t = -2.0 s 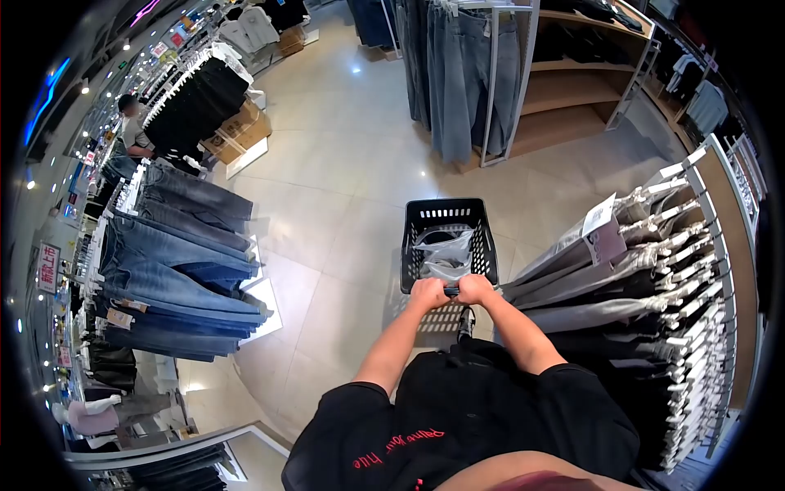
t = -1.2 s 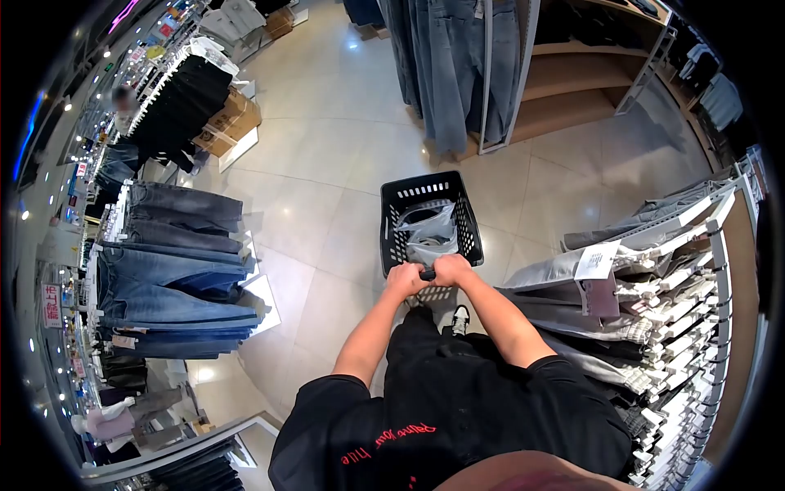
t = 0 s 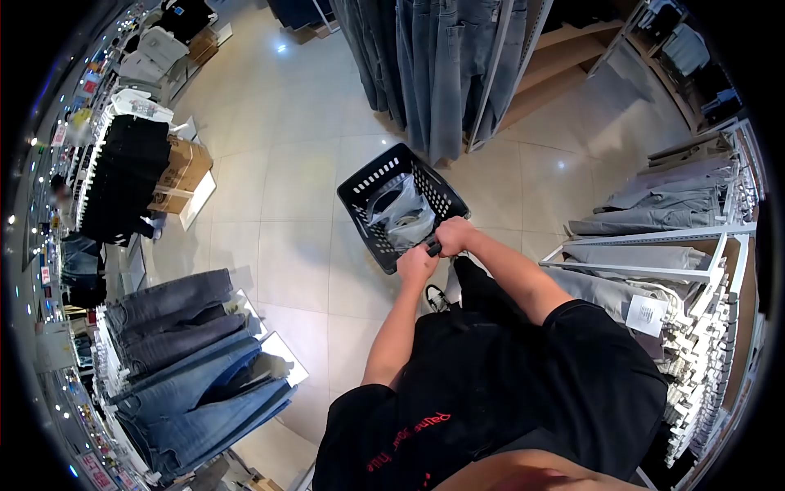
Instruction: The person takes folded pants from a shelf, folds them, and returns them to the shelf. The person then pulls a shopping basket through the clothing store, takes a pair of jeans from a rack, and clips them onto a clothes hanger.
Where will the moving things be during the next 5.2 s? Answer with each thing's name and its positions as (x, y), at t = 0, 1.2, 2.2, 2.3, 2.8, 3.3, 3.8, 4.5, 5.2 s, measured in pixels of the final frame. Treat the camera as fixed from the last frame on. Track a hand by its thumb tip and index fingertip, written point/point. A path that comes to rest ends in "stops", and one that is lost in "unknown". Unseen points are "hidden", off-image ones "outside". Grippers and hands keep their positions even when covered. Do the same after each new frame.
black plastic shopping basket: (401, 205) (338, 124) (303, 95) (301, 91) (296, 65) (293, 55) (282, 45) (275, 37) (285, 22)
left hand: (438, 253)/(429, 252) (360, 164)/(352, 163) (317, 123)/(313, 124) (315, 119)/(311, 120) (300, 90)/(297, 90) (296, 80)/(293, 80) (287, 63)/(284, 65) (274, 54)/(273, 56) (276, 41)/(276, 42)
right hand: (443, 254)/(445, 246) (362, 159)/(368, 156) (325, 120)/(327, 117) (322, 116)/(324, 113) (308, 89)/(310, 88) (301, 75)/(304, 74) (292, 62)/(295, 61) (278, 53)/(283, 53) (279, 40)/(285, 40)

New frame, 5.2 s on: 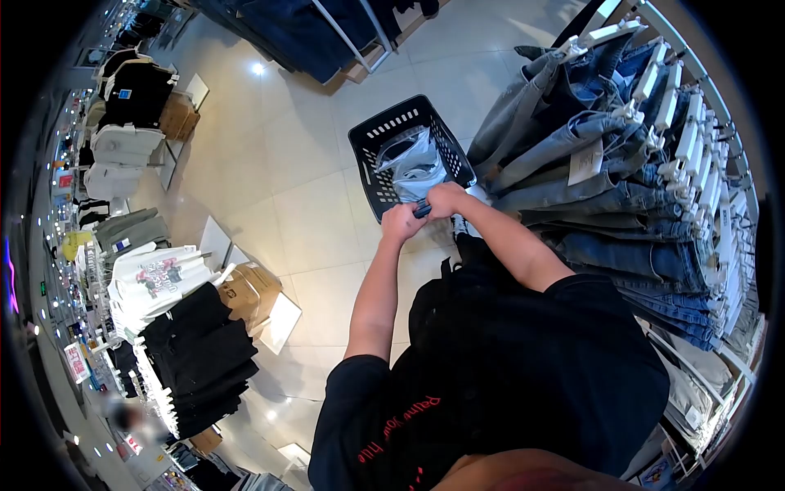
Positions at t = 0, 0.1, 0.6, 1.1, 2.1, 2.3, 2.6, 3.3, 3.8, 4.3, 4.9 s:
black plastic shopping basket: (410, 157) (409, 146) (408, 106) (407, 76) (421, 28) (430, 20) (445, 6) outside outside outside outside
left hand: (426, 221)/(417, 215) (421, 212)/(413, 205) (411, 172)/(403, 167) (403, 134)/(397, 131) (401, 67)/(399, 63) (409, 55)/(407, 52) (428, 38)/(424, 35) (448, 10)/(445, 10) outside outside outside
right hand: (433, 219)/(434, 210) (428, 210)/(431, 201) (418, 169)/(421, 163) (409, 132)/(416, 128) (404, 67)/(412, 67) (412, 56)/(420, 58) (430, 37)/(435, 40) (452, 8)/(459, 11) outside outside outside

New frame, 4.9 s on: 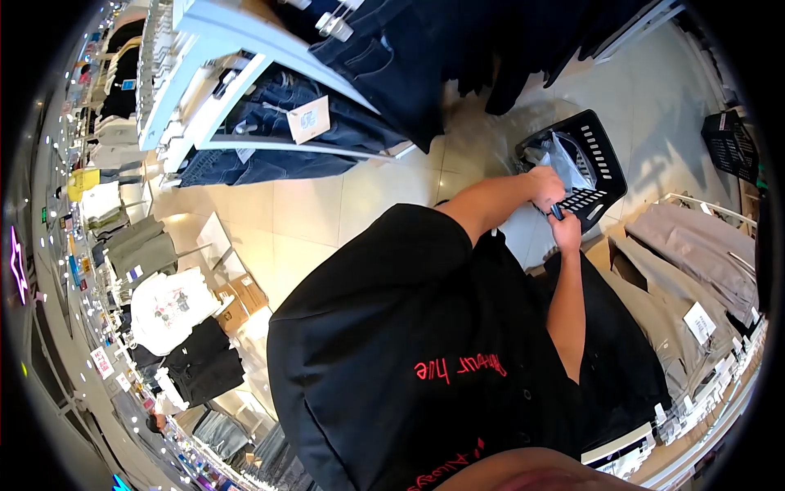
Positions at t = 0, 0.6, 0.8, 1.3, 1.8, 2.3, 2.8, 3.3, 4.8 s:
black plastic shopping basket: (569, 168) (605, 157) (613, 148) (637, 122) (652, 108) (666, 115) (665, 108) (658, 82) (658, 82)
left hand: (547, 208)/(547, 201) (573, 185)/(569, 177) (581, 176)/(578, 168) (612, 146)/(607, 137) (634, 133)/(631, 127) (649, 125)/(662, 102) (561, 66)/(541, 53) outside (486, 10)/(470, 3)
right hand: (551, 215)/(555, 213) (575, 192)/(579, 193) (584, 182)/(588, 184) (612, 153)/(613, 157) (636, 139)/(638, 144) (650, 134)/(650, 138) (654, 127)/(653, 130) (647, 51)/(644, 42) unknown

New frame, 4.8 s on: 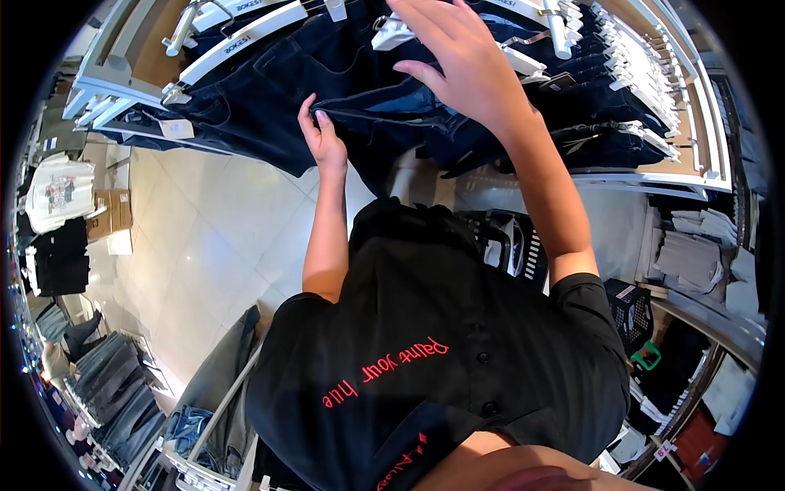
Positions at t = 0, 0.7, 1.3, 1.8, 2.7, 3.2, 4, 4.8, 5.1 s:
dark blue jeans: (411, 129) (402, 126) (400, 126) (405, 131) (409, 123) (407, 122) (390, 113) (408, 129) (418, 133)
white clip hanger: (505, 54) (505, 54) (505, 54) (505, 54) (505, 54) (481, 35) (463, 41) (474, 55) (478, 62)
left hand: (320, 110)/(315, 95) (325, 114)/(330, 108) (335, 113)/(313, 127) (348, 127)/(339, 109) (348, 89)/(341, 78) (316, 76)/(308, 67) (286, 76)/(276, 73) (323, 90)/(314, 87) (343, 98)/(334, 96)
right hand: (409, 67)/outside (445, 133)/(445, 122) (455, 81)/(452, 68) (465, 93)/(465, 83) (494, 108)/(499, 98) (522, 104)/(531, 97) (529, 94)/(519, 81) (558, 107)/(548, 100) (564, 112)/(553, 105)

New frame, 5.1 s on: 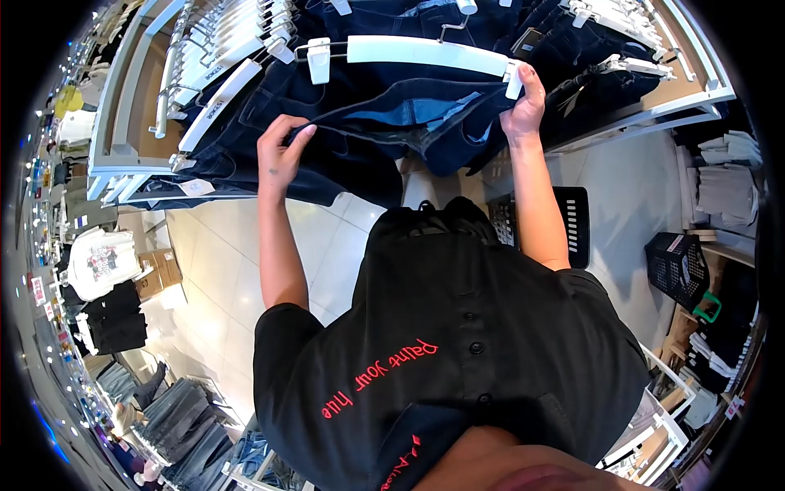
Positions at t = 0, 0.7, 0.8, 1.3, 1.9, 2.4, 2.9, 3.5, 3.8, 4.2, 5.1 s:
dark blue jeans: (411, 135) (455, 148) (449, 146) (439, 142) (440, 145) (438, 149) (451, 157) (442, 150) (414, 148) (410, 150) (424, 275)
white clip hanger: (423, 52) (423, 41) (437, 45) (432, 52) (428, 48) (424, 38) (417, 32) (429, 34) (468, 34) (471, 49) hidden
left hand: (314, 127)/(307, 127) (412, 134)/(406, 133) (389, 135)/(384, 135) (354, 140)/(349, 142) (366, 143)/(361, 144) (368, 159)/(363, 160) (395, 188)/(392, 187) (373, 176)/(373, 177) (326, 159)/(321, 158) (316, 145)/(309, 143) (336, 332)/(321, 306)
right hand: (525, 67)/(512, 64) (518, 72)/(514, 50) (536, 81)/(526, 55) (532, 80)/(526, 60) (525, 72)/(516, 67) (519, 70)/(510, 62) (506, 66)/(500, 59) (520, 69)/(511, 59) (545, 90)/(520, 78) (540, 97)/(524, 98) (545, 329)/(527, 303)

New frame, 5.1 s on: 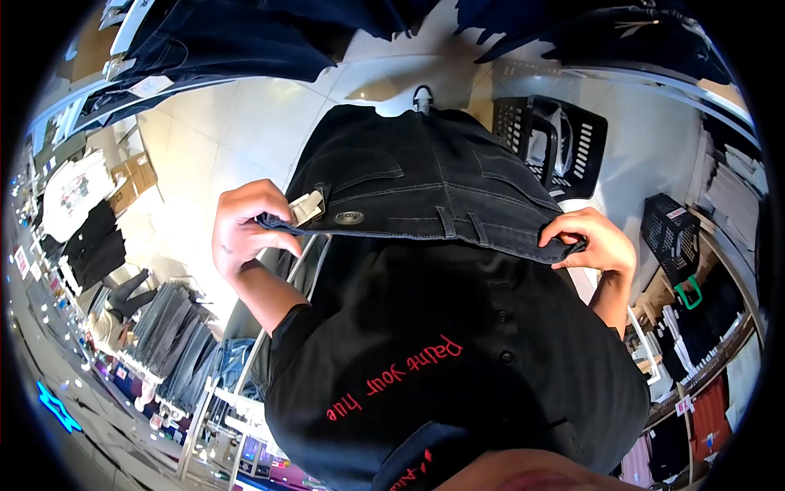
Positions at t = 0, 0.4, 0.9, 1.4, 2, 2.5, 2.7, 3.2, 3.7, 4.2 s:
dark blue jeans: (427, 184) (456, 252) (434, 234) (414, 128) (416, 106) (413, 143) (425, 145) (466, 121) (499, 82) (411, 36)
left hand: (302, 258)/(284, 221) (351, 313)/(334, 289) (211, 186)/(187, 175) (237, 81)/(216, 87) (233, 96)/(220, 81) (245, 113)/(231, 94) (245, 105)/(239, 93) (309, 61)/(301, 51) (375, 21)/(335, 4) outside
right hand: (560, 279)/(547, 243) (575, 299)/(564, 282) (659, 197)/(656, 177) (625, 121)/(624, 108) (650, 120)/(645, 108) (647, 124)/(651, 113) (641, 121)/(648, 112) (639, 120)/(645, 114) (640, 84)/(639, 78) unknown

